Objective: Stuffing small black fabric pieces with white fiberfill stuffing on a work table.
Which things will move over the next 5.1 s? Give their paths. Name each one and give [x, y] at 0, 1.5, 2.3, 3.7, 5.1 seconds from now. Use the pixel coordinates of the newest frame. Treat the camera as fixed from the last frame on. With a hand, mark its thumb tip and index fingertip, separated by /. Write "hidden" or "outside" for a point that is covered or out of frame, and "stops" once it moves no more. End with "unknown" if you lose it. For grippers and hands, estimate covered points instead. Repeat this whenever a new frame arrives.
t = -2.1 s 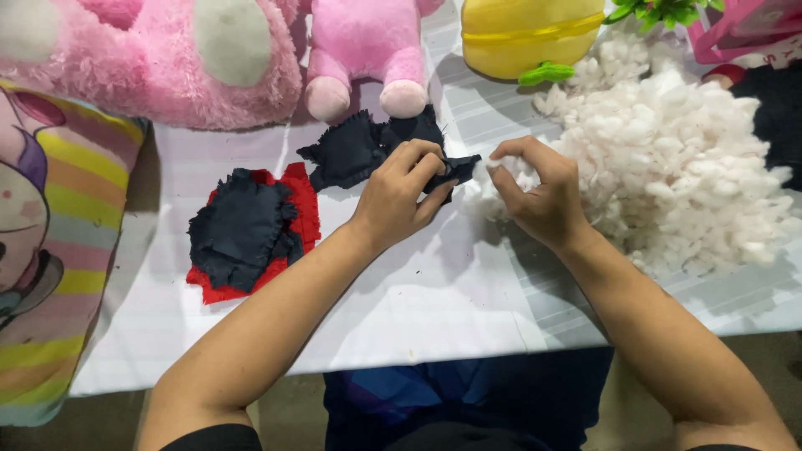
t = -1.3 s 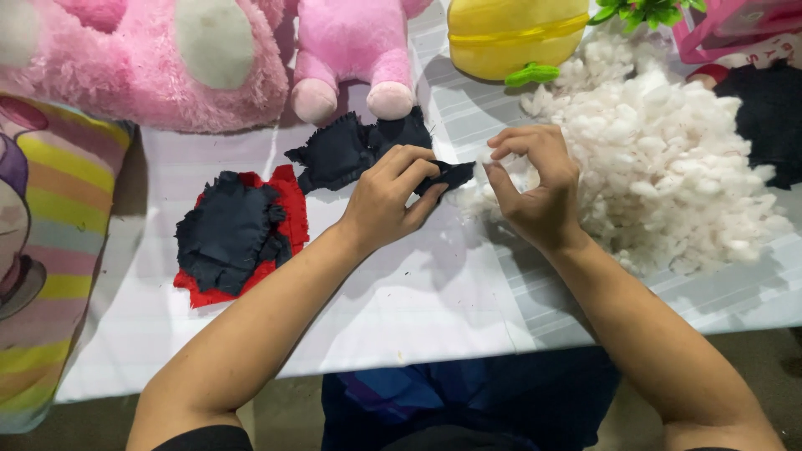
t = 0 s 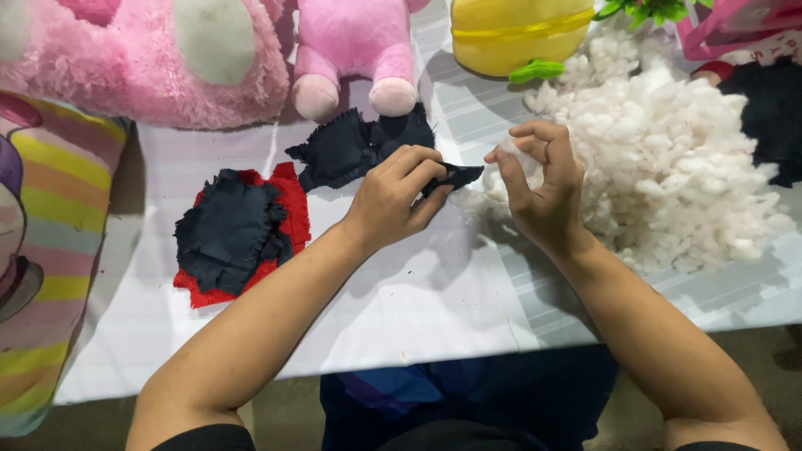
white fiberfill tuft: [514, 153] [512, 155] [512, 164] [512, 156] [467, 174]
right hand: [501, 146]/[511, 138] [500, 151]/[506, 144] [487, 150]/[487, 150] [499, 144]/[494, 138] [462, 180]/[464, 169]

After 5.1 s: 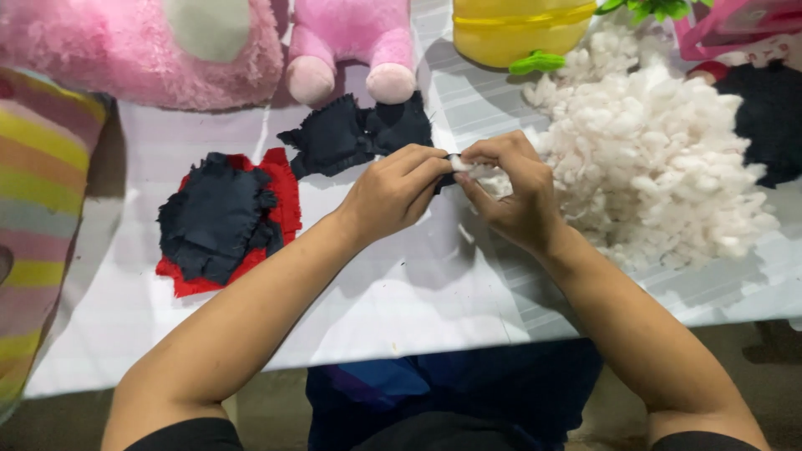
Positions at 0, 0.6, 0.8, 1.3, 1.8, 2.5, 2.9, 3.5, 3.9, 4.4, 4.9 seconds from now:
small black fabric pouch: [445, 175] [446, 173] [441, 176] [449, 172] [467, 179] [453, 177] [447, 193] [448, 189] [444, 186] [464, 176] [438, 169]
white fiberfill tuft: [466, 165] [465, 180] [469, 180] [476, 174] [527, 146] hidden hidden hidden hidden hidden hidden
left hand: [440, 169]/[451, 171] [442, 167]/[456, 171] [446, 173]/[456, 169] [449, 174]/[452, 171] [454, 176]/[459, 174] [457, 175]/[443, 176] [461, 188]/[440, 188] [460, 191]/[440, 187] [455, 185]/[441, 178] [447, 175]/[453, 162] [420, 180]/[426, 169]
right hand: [461, 172]/[463, 160] [460, 182]/[453, 167] [463, 178]/[452, 170] [459, 168]/[459, 164] [514, 139]/[518, 121] [510, 176]/[483, 132] [456, 186]/[458, 173] [462, 178]/[464, 178] [469, 173]/[461, 169] [478, 160]/[477, 155] [479, 170]/[471, 153]

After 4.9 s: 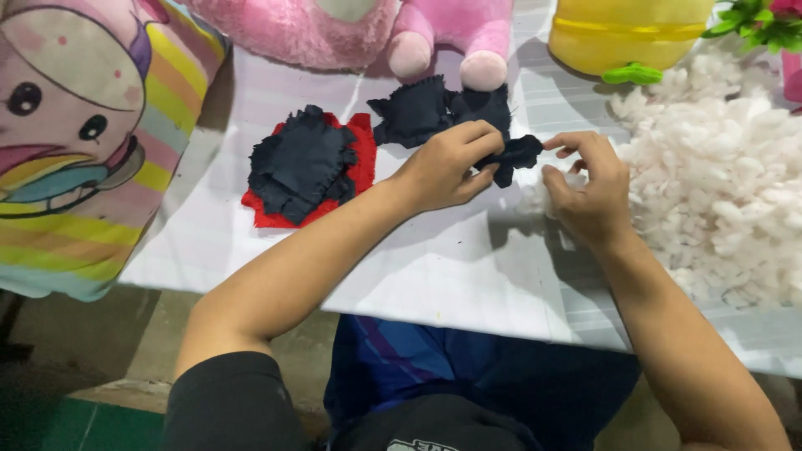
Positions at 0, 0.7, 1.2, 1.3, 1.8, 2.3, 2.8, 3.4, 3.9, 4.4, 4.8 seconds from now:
small black fabric pouch: [514, 155] [506, 159] [506, 163] [507, 161] [509, 158] [511, 161] [518, 168] [522, 161] [521, 170] [522, 176] [528, 171]
white fiberfill tuft: hidden hidden hidden hidden hidden hidden hidden [574, 143] [539, 161] [542, 164] [546, 157]
left hand: [493, 163]/[503, 153] [498, 162]/[487, 158] [499, 165]/[489, 162] [500, 163]/[489, 161] [500, 160]/[491, 158] [505, 157]/[496, 156] [514, 166]/[504, 163] [518, 166]/[518, 163] [517, 168]/[526, 167] [519, 168]/[526, 162] [515, 163]/[518, 162]
right hand: [551, 166]/[547, 147] [563, 154]/[549, 147] [554, 180]/[538, 146] [551, 177]/[538, 149] [564, 165]/[546, 142] [569, 162]/[550, 143] [569, 165]/[552, 139] [572, 144]/[583, 137] [535, 158]/[539, 158] [539, 162]/[537, 161] [547, 154]/[543, 152]

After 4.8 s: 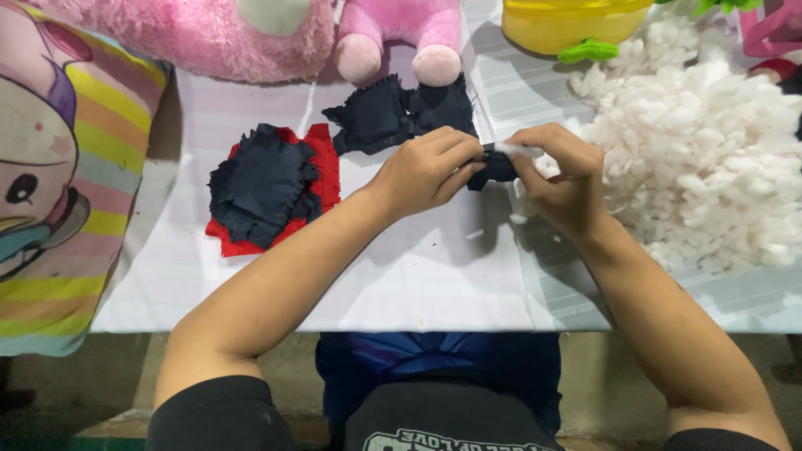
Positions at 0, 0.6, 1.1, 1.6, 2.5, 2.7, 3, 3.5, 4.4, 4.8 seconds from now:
small black fabric pouch: [494, 167] [489, 173] [482, 176] [481, 173] [484, 180] [483, 178] [487, 161] stops
white fiberfill tuft: [511, 149] [496, 151] [494, 156] hidden hidden hidden hidden [522, 159] [523, 158] [529, 156]
right hand: [512, 145]/[507, 145] [506, 149]/[505, 152] [503, 166]/[496, 160] [503, 168]/[488, 165] [501, 160]/[490, 158] [502, 157]/[491, 156] [503, 151]/[494, 150] [508, 149]/[501, 151] [509, 150]/[503, 150] [514, 148]/[507, 150]

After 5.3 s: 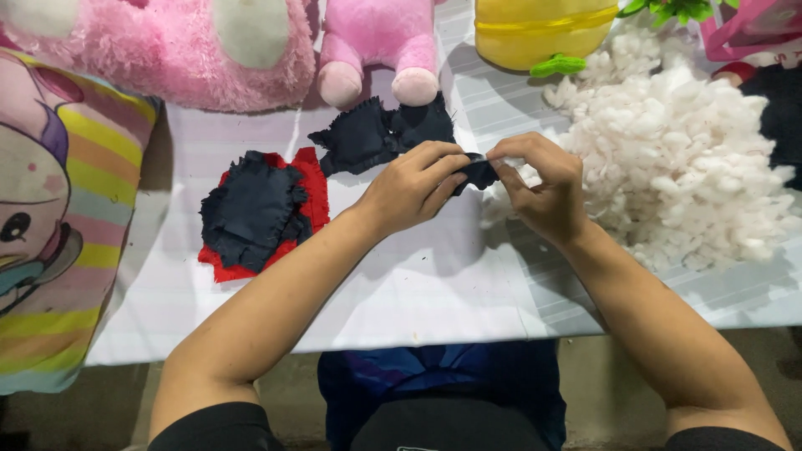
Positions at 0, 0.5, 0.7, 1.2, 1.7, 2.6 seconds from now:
white fiberfill tuft: [513, 162] [519, 149] [508, 161] [472, 173] hidden hidden
left hand: [461, 171]/[470, 165] [458, 169]/[467, 166] [458, 170]/[467, 168] [466, 177]/[467, 184] [470, 175]/[475, 176] [467, 177]/[478, 173]
right hand: [496, 155]/[488, 157] [503, 146]/[505, 132] [494, 158]/[498, 156] [477, 170]/[472, 172] [475, 172]/[478, 171] [475, 188]/[470, 178]

